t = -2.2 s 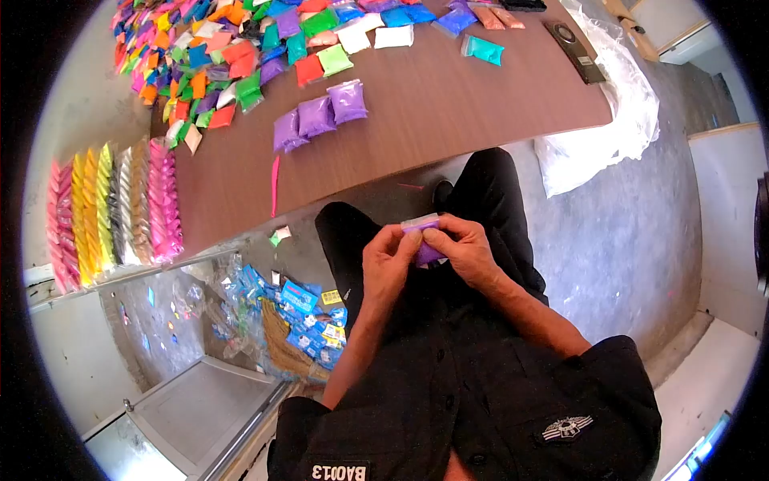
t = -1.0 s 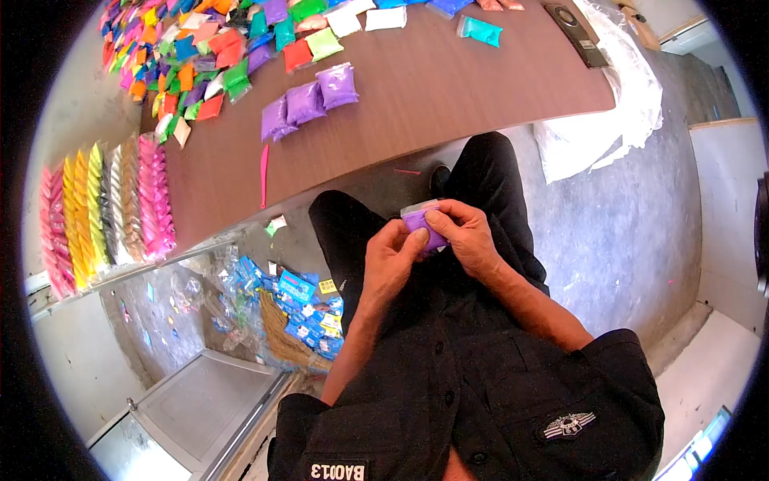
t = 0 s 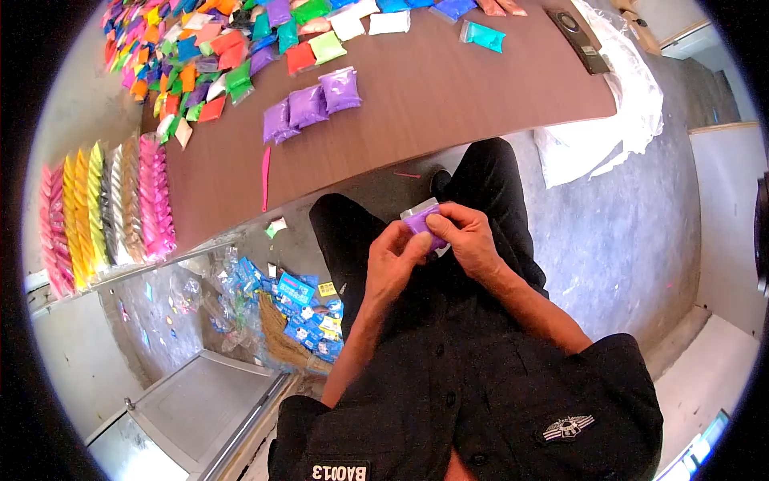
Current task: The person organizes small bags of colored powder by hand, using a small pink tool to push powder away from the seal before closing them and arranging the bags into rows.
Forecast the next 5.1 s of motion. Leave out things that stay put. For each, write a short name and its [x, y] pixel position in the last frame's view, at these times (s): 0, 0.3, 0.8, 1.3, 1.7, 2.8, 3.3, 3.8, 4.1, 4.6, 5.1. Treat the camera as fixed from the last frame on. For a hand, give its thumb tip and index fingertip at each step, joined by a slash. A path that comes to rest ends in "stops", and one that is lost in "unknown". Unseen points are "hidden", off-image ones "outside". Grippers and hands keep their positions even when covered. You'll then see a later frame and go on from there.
small bag of purple powder: [425, 226] [418, 233] [417, 236] [447, 134] [454, 96] [455, 99] [465, 111] [466, 108] stops
thin pink plastic tool: [266, 178] [266, 178] [266, 178] [266, 178] [267, 168] [254, 169] [254, 177] [445, 110] [445, 105] [464, 100] [451, 91]
left hand: [427, 236]/[425, 232] [413, 231]/[413, 236] [411, 232]/[412, 233] [306, 195]/[297, 191] [264, 181]/[258, 178] [252, 182]/[248, 183] [250, 188]/[248, 186] [437, 113]/[434, 109] [440, 98]/[432, 98] [459, 91]/[452, 92] [449, 89]/[438, 94]
right hand: [432, 218]/[423, 216] [426, 225]/[416, 220] [423, 228]/[415, 225] [456, 124]/[456, 104] [463, 95]/[465, 77] [459, 122]/[459, 93] [470, 134]/[469, 105] stops

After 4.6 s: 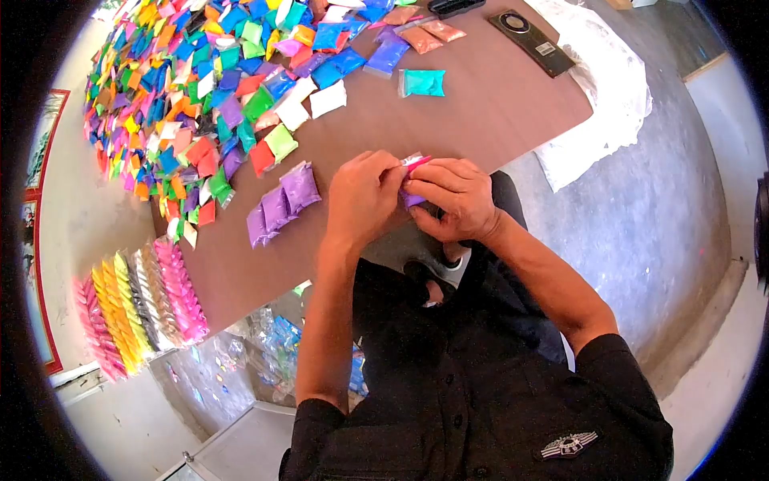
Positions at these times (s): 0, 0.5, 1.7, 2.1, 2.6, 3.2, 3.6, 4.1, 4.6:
small bag of purple powder: [413, 184] [411, 179] [403, 186] stops
thin pink plastic tool: [413, 166] [399, 160] [397, 183] [393, 189] [390, 198] [387, 197] [386, 197] [372, 190] [391, 185]
left hand: [398, 167]/[393, 168] [388, 167]/[381, 174] [386, 194]/[383, 200] [384, 201]/[381, 203] [385, 210]/[380, 215] [383, 212]/[378, 217] [382, 213]/[377, 218] [369, 208]/[364, 208] [380, 198]/[375, 198]
right hand: [420, 205]/[412, 185] [421, 205]/[414, 185] [417, 194]/[415, 183] [422, 190]/[415, 182] [416, 184]/[412, 176] [414, 182]/[412, 177] [414, 183]/[413, 177] [415, 185]/[416, 178] [415, 204]/[411, 185]

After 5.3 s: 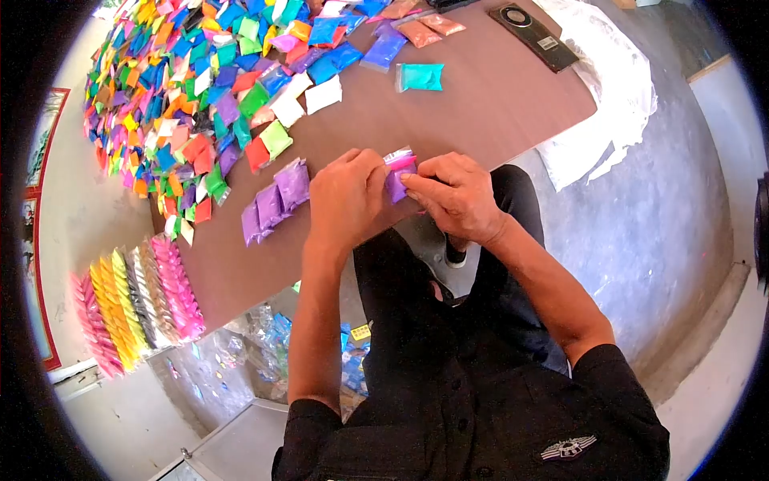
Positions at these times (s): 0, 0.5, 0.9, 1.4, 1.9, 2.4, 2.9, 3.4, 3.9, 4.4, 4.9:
small bag of purple powder: [400, 176] [402, 175] [390, 178] [385, 182] [379, 186] [377, 184] [374, 188] [382, 182] [385, 180] [288, 258] [276, 257]
thin pink plastic tool: [399, 165] [402, 160] [310, 148] [205, 240] stops
left hand: [383, 168]/[376, 170] [387, 163]/[381, 162] [303, 173]/[301, 172] [207, 251]/[211, 252] stops
right hand: [420, 195]/[408, 181] [418, 195]/[410, 180] [408, 208]/[399, 177] [400, 212]/[392, 181] [392, 216]/[385, 178] [391, 227]/[378, 185] [391, 223]/[377, 175] [395, 220]/[381, 180] [394, 203]/[379, 182] [291, 274]/[274, 261] [276, 274]/[260, 263]

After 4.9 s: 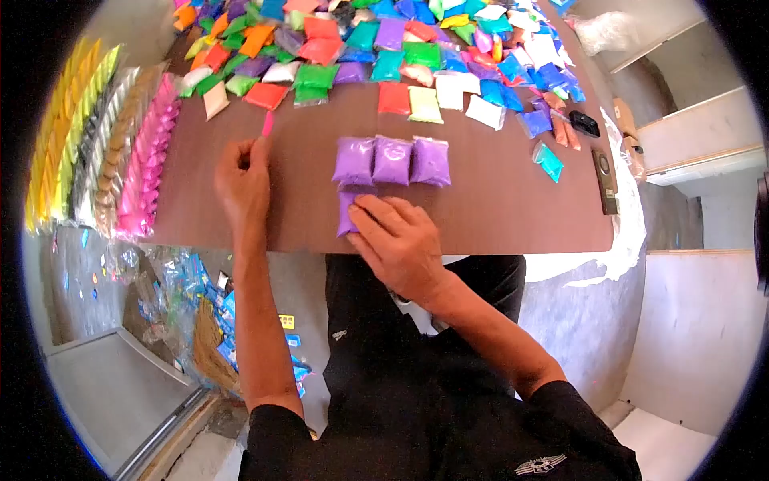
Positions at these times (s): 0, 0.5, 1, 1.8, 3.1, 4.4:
thin pink plastic tool: [267, 127] [265, 130] [267, 130] [268, 132] [264, 134] [275, 142]
small bag of purple powder: hidden hidden hidden [459, 5] [529, 195] [528, 197]
left hand: [260, 140]/[257, 147] [260, 142]/[259, 152] [260, 140]/[258, 152] [261, 140]/[260, 150] [263, 141]/[257, 150] [276, 143]/[267, 149]
right hand: [359, 235]/[357, 213] [369, 250]/[372, 219] [484, 58]/[474, 46] [456, 14]/[461, 6] [535, 187]/[523, 184] [527, 203]/[529, 188]

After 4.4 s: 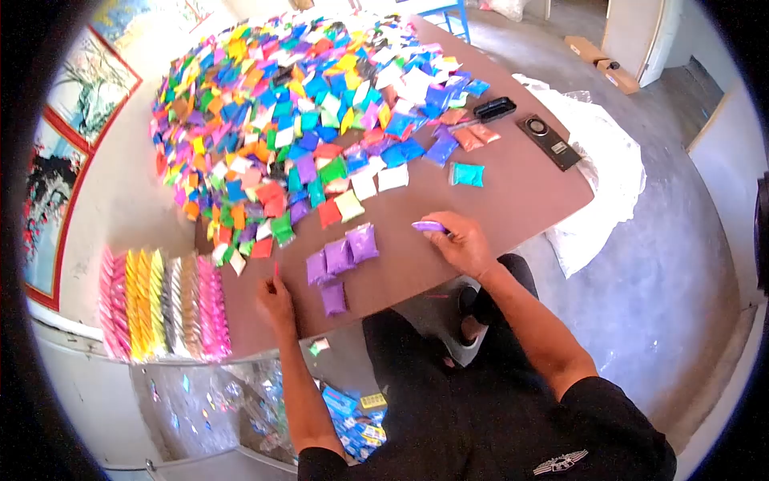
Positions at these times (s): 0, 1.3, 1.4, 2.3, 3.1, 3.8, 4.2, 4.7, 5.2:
small bag of purple powder: [429, 226] [447, 323] [446, 323] [453, 345] [456, 352] [454, 347] stops
left hand: [276, 276]/[274, 281] [446, 325]/[447, 321] [447, 331]/[448, 323] [449, 341]/[451, 339] [449, 339]/[449, 342] [451, 341]/[452, 342] [454, 343]/[455, 346] [457, 347]/[457, 347] [458, 351]/[456, 352]
right hand: [431, 231]/[426, 220] [468, 328]/[465, 301] [461, 331]/[455, 314] [460, 339]/[454, 334] [458, 340]/[454, 337] [459, 335]/[454, 334] [460, 332]/[454, 328] [459, 332]/[453, 329] [458, 336]/[453, 336]

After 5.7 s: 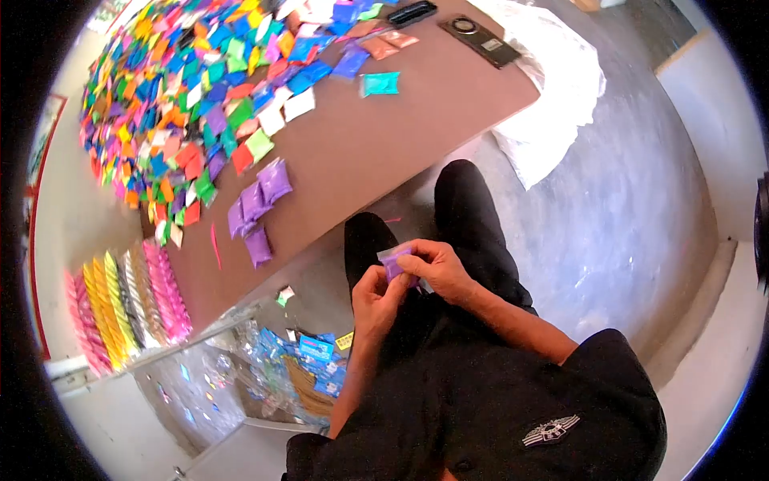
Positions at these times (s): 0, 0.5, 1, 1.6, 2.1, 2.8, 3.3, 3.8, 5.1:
small bag of purple powder: [398, 265] [427, 236] [431, 216] [387, 274] [325, 305] [313, 317] [346, 260] [355, 257] [355, 257]
left hand: [405, 275]/[402, 278] [419, 228]/[418, 231] [419, 198]/[417, 201] [365, 249]/[370, 250] [307, 285]/[311, 283] [310, 322]/[311, 309] [351, 270]/[355, 263] [352, 253]/[352, 257] [346, 248]/[348, 253]
right hand: [402, 260]/[395, 259] [430, 223]/[423, 222] [433, 199]/[430, 198] [385, 254]/[383, 250] [324, 287]/[320, 281] [317, 304]/[311, 298] [351, 246]/[350, 256] [355, 237]/[351, 249] [356, 241]/[352, 243]

